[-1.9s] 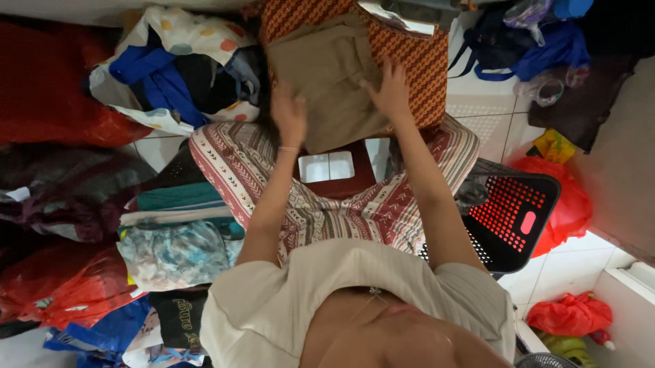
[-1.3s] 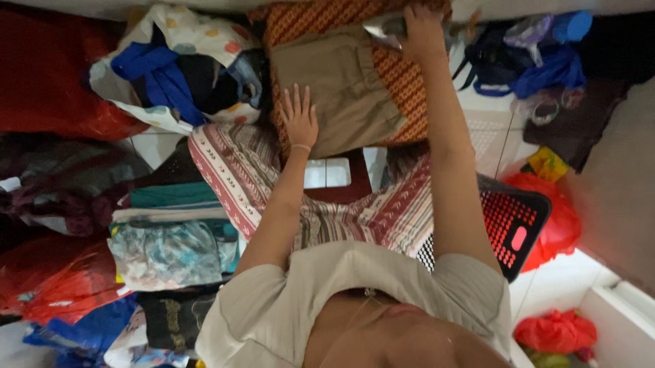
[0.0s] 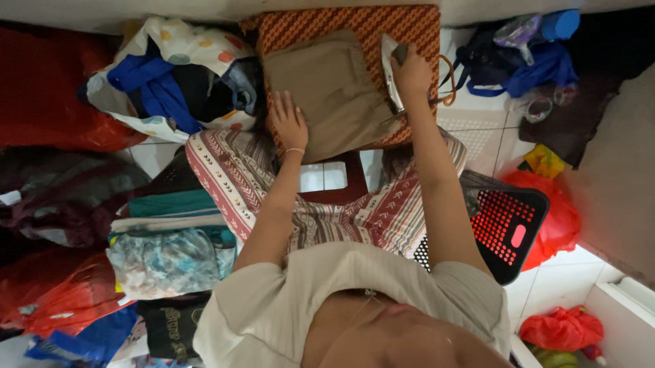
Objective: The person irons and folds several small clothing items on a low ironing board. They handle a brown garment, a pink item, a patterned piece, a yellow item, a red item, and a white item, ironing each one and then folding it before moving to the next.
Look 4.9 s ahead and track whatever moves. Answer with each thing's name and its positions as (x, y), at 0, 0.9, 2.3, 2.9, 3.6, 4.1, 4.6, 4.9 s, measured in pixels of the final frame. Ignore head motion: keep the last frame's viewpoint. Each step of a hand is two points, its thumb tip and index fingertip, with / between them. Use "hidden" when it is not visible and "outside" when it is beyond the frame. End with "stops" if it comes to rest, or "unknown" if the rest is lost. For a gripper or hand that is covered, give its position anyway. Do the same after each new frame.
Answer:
brown folded garment: (327, 94) (334, 51) (285, 72) (295, 66) (285, 66) (228, 236) (242, 229) (245, 238)
grey clothes iron: (401, 72) outside stops
left hand: (299, 104)/(285, 84) (310, 55)/(288, 37) (245, 119)/(252, 109) (270, 109)/(273, 103) (279, 139)/(265, 121) (279, 227)/(268, 233) (293, 207)/(288, 202) (311, 218)/(307, 208)
right hand: (390, 57)/(410, 47) (306, 98)/(309, 49) (328, 129)/(320, 107) (353, 97)/(346, 104) (306, 57)/(301, 26) (191, 214)/(179, 204) (247, 212)/(219, 189) (263, 213)/(222, 200)

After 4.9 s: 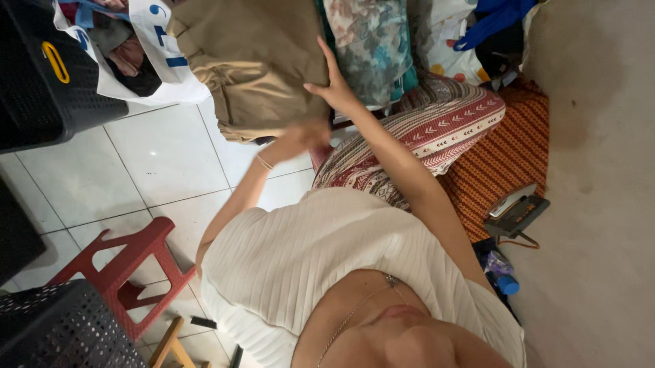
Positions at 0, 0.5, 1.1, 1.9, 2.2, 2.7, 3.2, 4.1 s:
brown folded garment: (256, 66) (247, 65) (254, 46) hidden hidden hidden hidden hidden
black perforated laundry basket: (471, 306) (471, 306) (471, 306) (471, 306) (437, 331) outside outside (474, 363)
left hand: (324, 143)/(329, 137) (270, 53)/(258, 26) (288, 21)/outside (392, 269)/(399, 277) (385, 235)/(384, 239) (400, 233)/(411, 219) (427, 237)/(458, 222) (419, 202)/(454, 196)
right hand: (305, 87)/(320, 37) (299, 95)/(301, 56) (330, 111)/(324, 79) (363, 225)/(364, 229) (357, 201)/(354, 205) (381, 219)/(371, 222) (389, 215)/(380, 222) (406, 268)/(406, 279)

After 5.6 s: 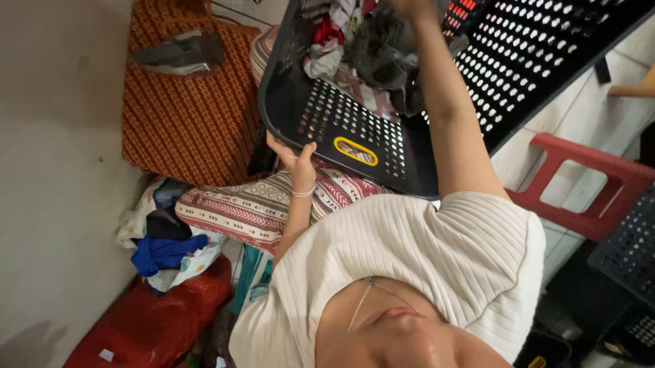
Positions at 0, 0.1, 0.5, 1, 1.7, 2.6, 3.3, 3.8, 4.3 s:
black perforated laundry basket: (420, 82) (421, 79) (434, 70) (435, 53) (413, 54) (400, 34) stops
bundle of small white, red and yellow clothes: hidden (342, 51) (346, 53) (353, 55) (404, 46) (342, 36) (159, 154) (123, 152) (140, 162)
left hand: (312, 144)/(273, 122) (313, 145)/(274, 122) (324, 136)/(285, 113) (337, 100)/(299, 75) (339, 59)/(301, 46) (306, 54)/(312, 42) (148, 172)/(148, 138) (150, 164)/(158, 148) (180, 167)/(183, 153)

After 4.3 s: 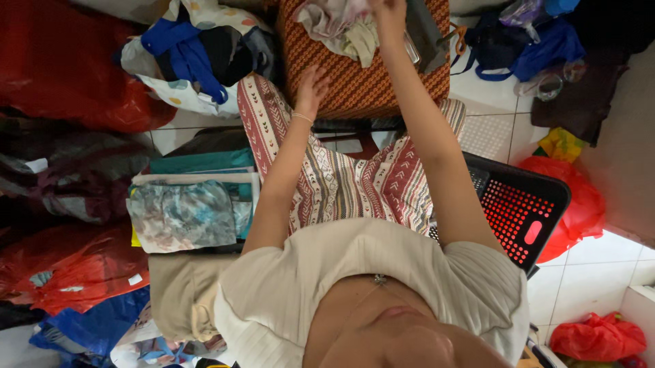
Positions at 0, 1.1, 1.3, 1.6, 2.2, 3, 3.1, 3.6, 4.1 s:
small pink cartoon-print top: (358, 8) (356, 71) (354, 71) (362, 79) (353, 79) (361, 92) (360, 87) (349, 94) (354, 102)
left hand: (314, 57)/(321, 52) (298, 69)/(313, 61) (301, 69)/(323, 64) (342, 95)/(353, 94) (327, 76)/(319, 54) (312, 83)/(311, 70) (294, 80)/(293, 67) (295, 82)/(296, 73) (303, 89)/(313, 80)
right hand: outside (381, 67)/(366, 61) (393, 54)/(378, 46) (394, 60)/(375, 51) (377, 81)/(395, 62) (417, 78)/(425, 75) (427, 78)/(436, 74) (399, 91)/(395, 81) (407, 101)/(399, 93)

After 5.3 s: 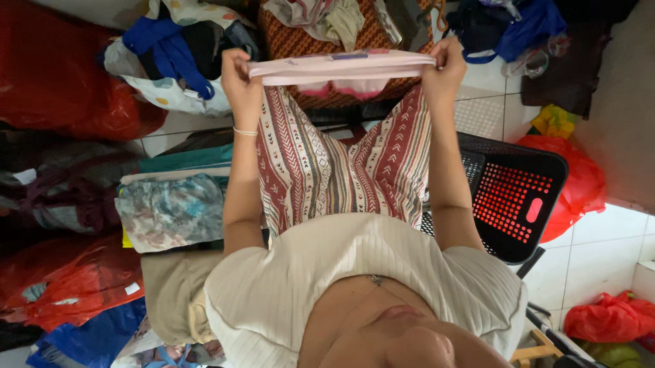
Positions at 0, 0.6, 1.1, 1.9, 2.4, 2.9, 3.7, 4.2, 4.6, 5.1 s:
small pink cartoon-print top: (343, 71) (296, 64) (290, 136) (272, 97) (270, 87) (303, 57) (328, 74) (323, 62) (334, 64) (334, 93)
left hand: (252, 75)/(245, 59) (208, 95)/(193, 72) (251, 209)/(259, 196) (245, 119)/(252, 118) (198, 103)/(204, 104) (222, 68)/(195, 54) (248, 61)/(248, 49) (253, 70)/(248, 55) (267, 58)/(260, 65) (335, 88)/(336, 87)
right hand: (431, 61)/(435, 56) (395, 59)/(397, 40) (363, 160)/(358, 160) (305, 106)/(305, 104) (339, 59)/(337, 59) (385, 33)/(390, 32) (407, 44)/(404, 46) (396, 60)/(399, 45) (406, 44)/(412, 49) (341, 86)/(341, 81)

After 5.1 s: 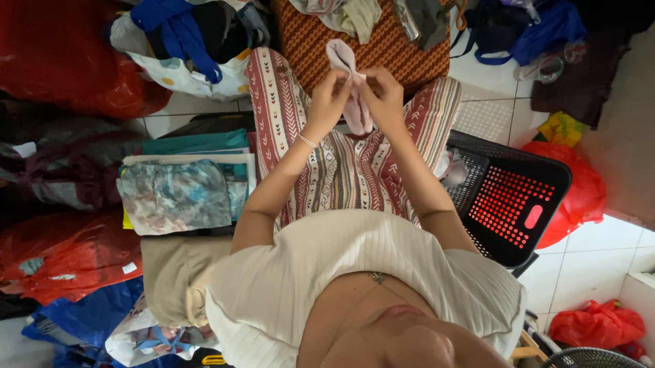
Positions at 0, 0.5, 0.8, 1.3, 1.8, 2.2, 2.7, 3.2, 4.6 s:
grey clothes iron: (421, 20) (421, 20) (421, 20) (421, 20) (421, 20) (421, 20) (421, 20) (424, 13) (434, 29)
small pink cartoon-print top: (350, 87) (346, 84) (356, 98) (364, 94) (387, 38) (376, 92) (375, 81) stops
left hand: (352, 83)/(352, 81) (351, 86)/(355, 86) (347, 94)/(344, 79) (336, 94)/(325, 85) (356, 62)/(360, 53) (354, 112)/(363, 104) (358, 77)/(356, 49) (360, 103)/(363, 80) (367, 77)/(357, 71)
right hand: (359, 81)/(359, 75) (354, 95)/(357, 83) (371, 95)/(371, 86) (400, 88)/(402, 82) (413, 65)/(413, 58) (398, 118)/(396, 112) (401, 51)/(407, 38) (410, 24)/(426, 10) (411, 39)/(430, 47)

